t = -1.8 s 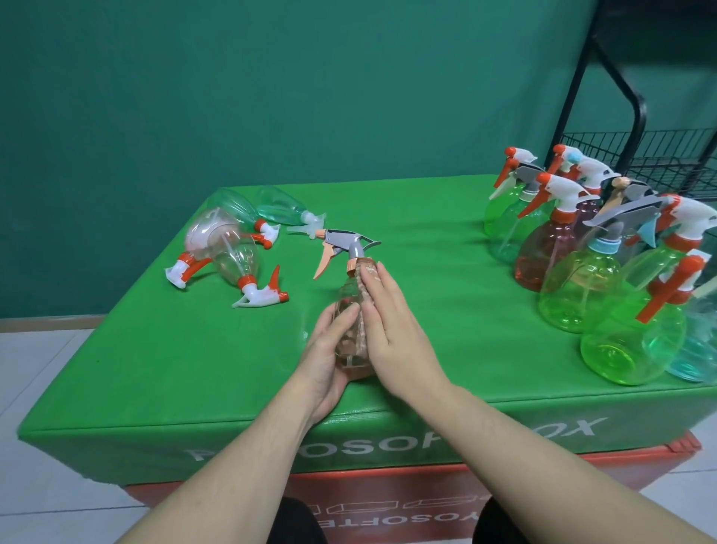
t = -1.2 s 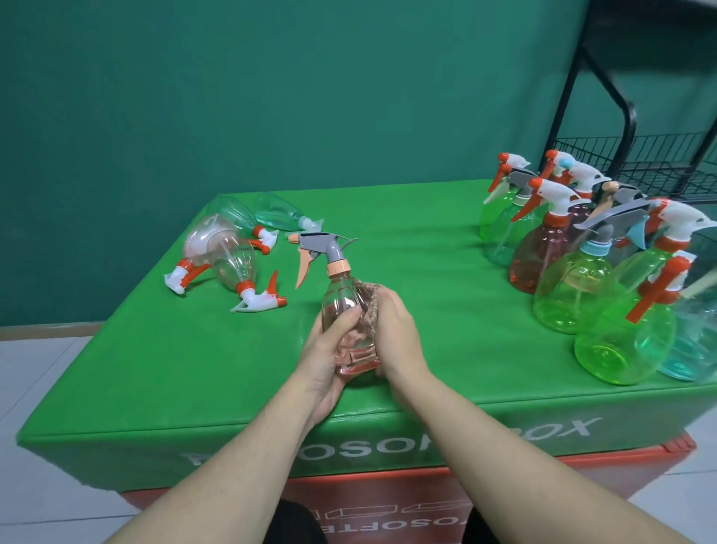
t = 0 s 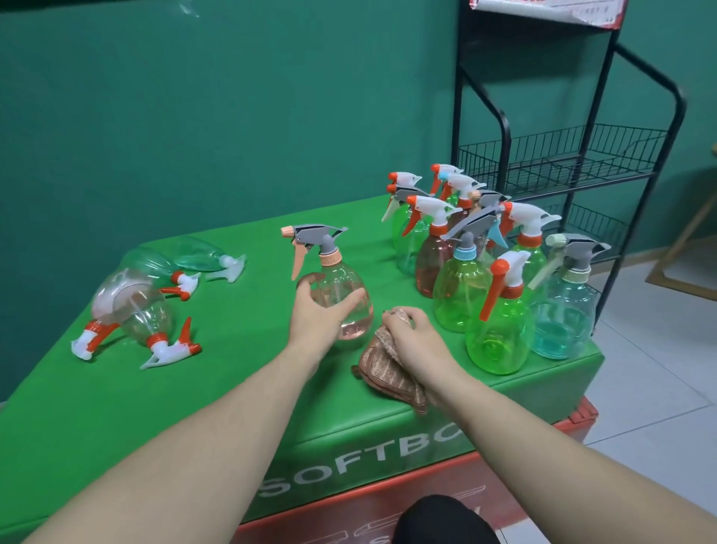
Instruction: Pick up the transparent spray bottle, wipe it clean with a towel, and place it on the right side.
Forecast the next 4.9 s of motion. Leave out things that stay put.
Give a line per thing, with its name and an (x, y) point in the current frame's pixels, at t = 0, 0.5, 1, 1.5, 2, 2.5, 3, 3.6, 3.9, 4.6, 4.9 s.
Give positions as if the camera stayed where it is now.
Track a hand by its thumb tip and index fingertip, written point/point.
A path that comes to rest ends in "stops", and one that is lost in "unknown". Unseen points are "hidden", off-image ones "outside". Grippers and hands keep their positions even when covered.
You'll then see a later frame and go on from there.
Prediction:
clear spray bottle with gray and peach nozzle: (337, 287) (367, 238) stops
clear spray bottle with white and orange nozzle: (148, 322) (148, 322) (148, 322) (148, 322) (148, 322) (158, 322) (187, 343) (268, 384) (264, 385) (260, 380) (267, 376)
brown striped towel: (388, 368) (380, 330) (377, 322) (327, 348) (262, 357) (245, 345) (266, 351) (311, 359) (313, 360) (293, 346) (312, 364)
left hand: (364, 292)/(326, 275) (386, 243)/(356, 231) (391, 244)/(356, 229) (310, 289)/(308, 285) (196, 328)/(199, 319) (140, 341)/(183, 329) (202, 348)/(216, 325) (289, 390)/(286, 356) (272, 402)/(279, 346) (264, 408)/(259, 356) (267, 406)/(261, 352)
right hand: (382, 312)/(386, 310) (376, 286)/(381, 282) (372, 277)/(377, 275) (318, 297)/(325, 292) (248, 314)/(259, 302) (229, 308)/(240, 299) (252, 306)/(260, 301) (304, 315)/(296, 323) (310, 317)/(303, 323) (301, 308)/(279, 327) (321, 316)/(305, 322)

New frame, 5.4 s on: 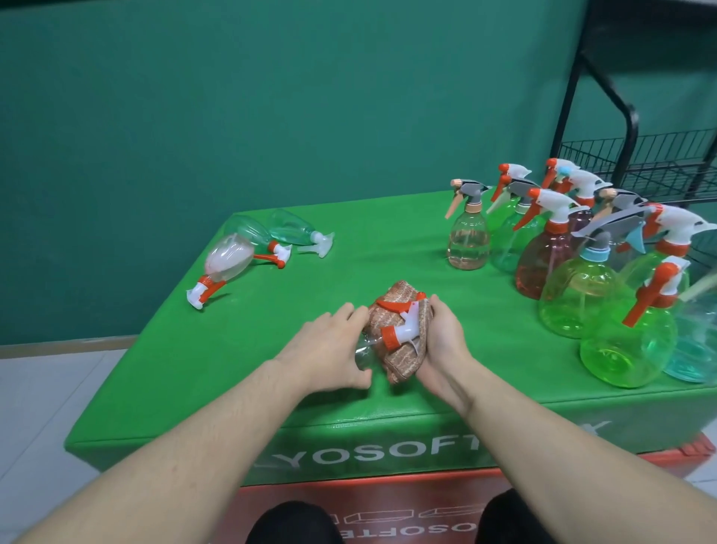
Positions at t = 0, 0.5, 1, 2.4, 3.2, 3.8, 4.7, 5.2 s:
clear spray bottle with white and orange nozzle: (367, 348) (367, 334) (356, 339) (362, 346) (364, 353) (364, 356) stops
brown striped towel: (403, 337) (397, 344) (386, 322) (432, 334) (415, 342) (423, 349) (421, 349) (395, 325)
left hand: (374, 371)/(367, 326) (377, 360)/(364, 317) (367, 373)/(359, 308) (376, 372)/(365, 308) (372, 378)/(362, 317) (375, 378)/(365, 319) stops
right hand: (432, 298)/(390, 307) (408, 303)/(402, 294) (402, 296)/(408, 270) (447, 302)/(439, 286) (419, 335)/(394, 318) (427, 346)/(402, 324) (425, 350)/(397, 327) (394, 327)/(377, 318)

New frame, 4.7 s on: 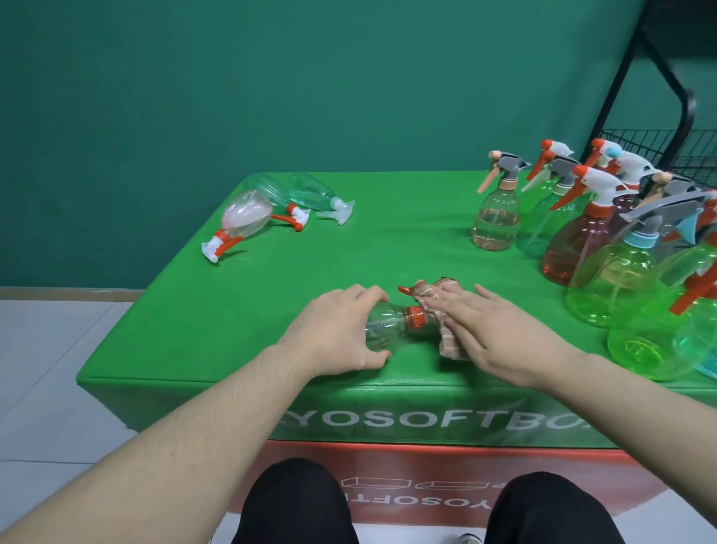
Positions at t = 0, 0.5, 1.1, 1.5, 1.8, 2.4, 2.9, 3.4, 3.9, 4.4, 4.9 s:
clear spray bottle with white and orange nozzle: (387, 324) (387, 328) (389, 331) (388, 329) (387, 330) (388, 327) (384, 321) (385, 307) (400, 291) (397, 296) (394, 288)
brown striped towel: (446, 320) (418, 295) (428, 312) (407, 304) (419, 309) (414, 295) (460, 290) (460, 322) (438, 297) (413, 306) (438, 299)
left hand: (394, 348)/(388, 289) (396, 348)/(391, 289) (397, 353)/(395, 296) (396, 352)/(393, 295) (396, 351)/(393, 294) (394, 350)/(390, 295) (386, 354)/(391, 285) (395, 337)/(375, 267) (419, 316)/(382, 263) (418, 333)/(386, 260) (417, 294)/(371, 260)
right hand: (453, 320)/(422, 296) (417, 296)/(399, 287) (429, 305)/(418, 300) (404, 295)/(395, 293) (422, 299)/(415, 305) (412, 279)/(408, 291) (468, 268)/(461, 281) (473, 267)/(456, 279) (449, 270)/(433, 272) (425, 267)/(404, 277) (454, 273)/(430, 276)

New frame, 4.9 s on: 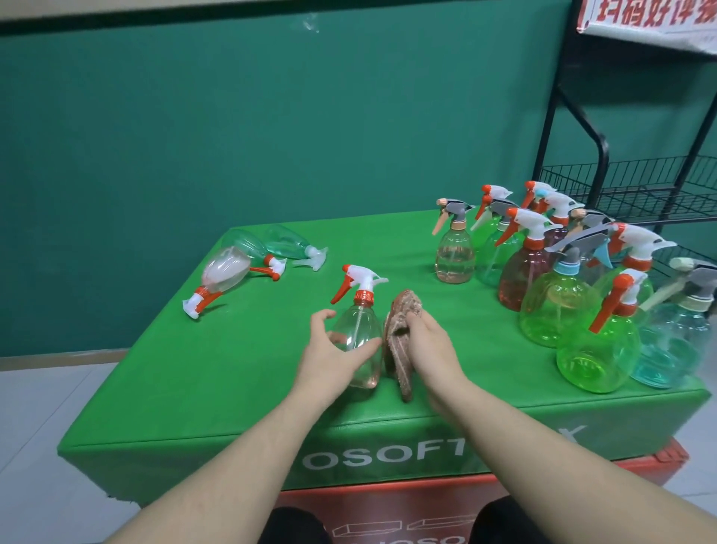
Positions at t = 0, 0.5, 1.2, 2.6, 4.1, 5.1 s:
clear spray bottle with white and orange nozzle: (360, 330) (361, 335) (356, 341) (352, 336) (342, 331) (346, 337)
brown striped towel: (399, 337) (360, 297) (353, 313) (347, 299) (348, 327) (339, 326)
left hand: (379, 334)/(338, 306) (360, 309)/(362, 309) (346, 317)/(361, 311) (343, 321)/(366, 316) (341, 314)/(353, 324) (346, 328)/(367, 326)
right hand: (411, 312)/(390, 316) (367, 308)/(365, 286) (356, 336)/(348, 304) (352, 311)/(340, 285) (347, 348)/(339, 316) (354, 338)/(341, 313)

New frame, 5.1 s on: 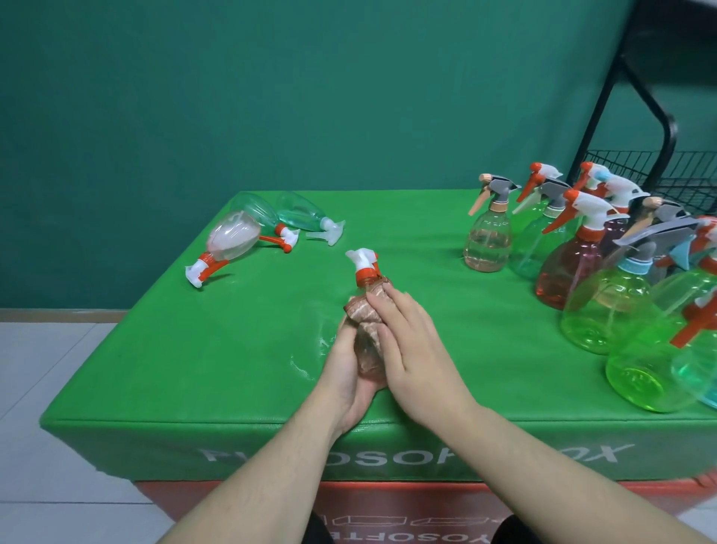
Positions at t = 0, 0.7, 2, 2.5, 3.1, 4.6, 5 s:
clear spray bottle with white and orange nozzle: (367, 323) (374, 328) (382, 304) (388, 326) (382, 314) (383, 315) (390, 312)
brown striped towel: (364, 311) (370, 302) (379, 341) (387, 292) (389, 340) (390, 347) (395, 354)
left hand: (368, 313)/(391, 312) (373, 315)/(401, 308) (375, 308)/(381, 303) (380, 319)/(390, 303) (372, 306)/(377, 301) (371, 304)/(376, 305) (365, 301)/(390, 304)
right hand: (381, 327)/(366, 296) (389, 316)/(364, 282) (383, 371)/(370, 352) (390, 294)/(388, 257) (398, 356)/(386, 319) (394, 367)/(388, 325) (402, 373)/(393, 343)

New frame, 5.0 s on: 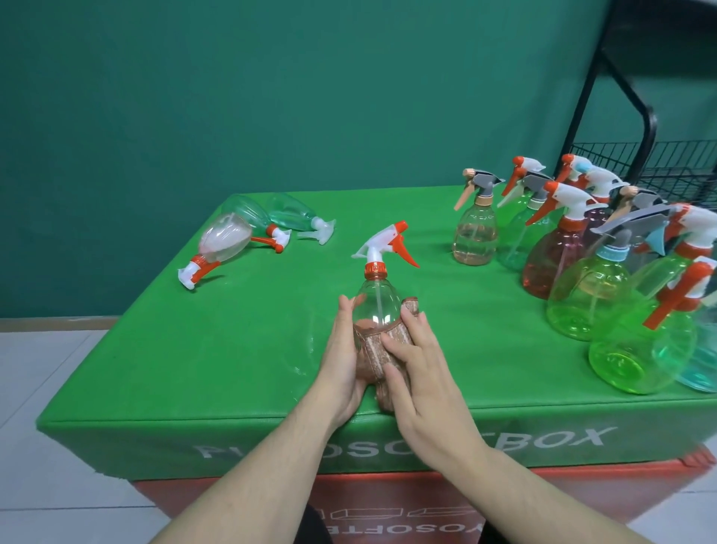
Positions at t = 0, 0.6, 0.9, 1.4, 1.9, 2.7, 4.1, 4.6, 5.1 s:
clear spray bottle with white and orange nozzle: (376, 306) (373, 318) (372, 317) (372, 305) (381, 307) (369, 313) (364, 309) (361, 302) (365, 308)
brown striped towel: (381, 345) (382, 303) (374, 310) (382, 342) (376, 329) (366, 336) (365, 325) (369, 337) (368, 293)
left hand: (351, 295)/(378, 298) (358, 307)/(399, 315) (364, 313)/(396, 321) (376, 313)/(371, 305) (375, 308)/(385, 308) (363, 301)/(370, 305) (363, 308)/(374, 302) (363, 306)/(361, 310) (367, 313)/(389, 311)
right hand: (387, 364)/(379, 335) (382, 312)/(386, 269) (375, 317)/(374, 277) (385, 373)/(380, 328) (384, 354)/(369, 325) (380, 335)/(367, 297) (376, 324)/(364, 287) (376, 370)/(358, 333) (376, 315)/(359, 282)

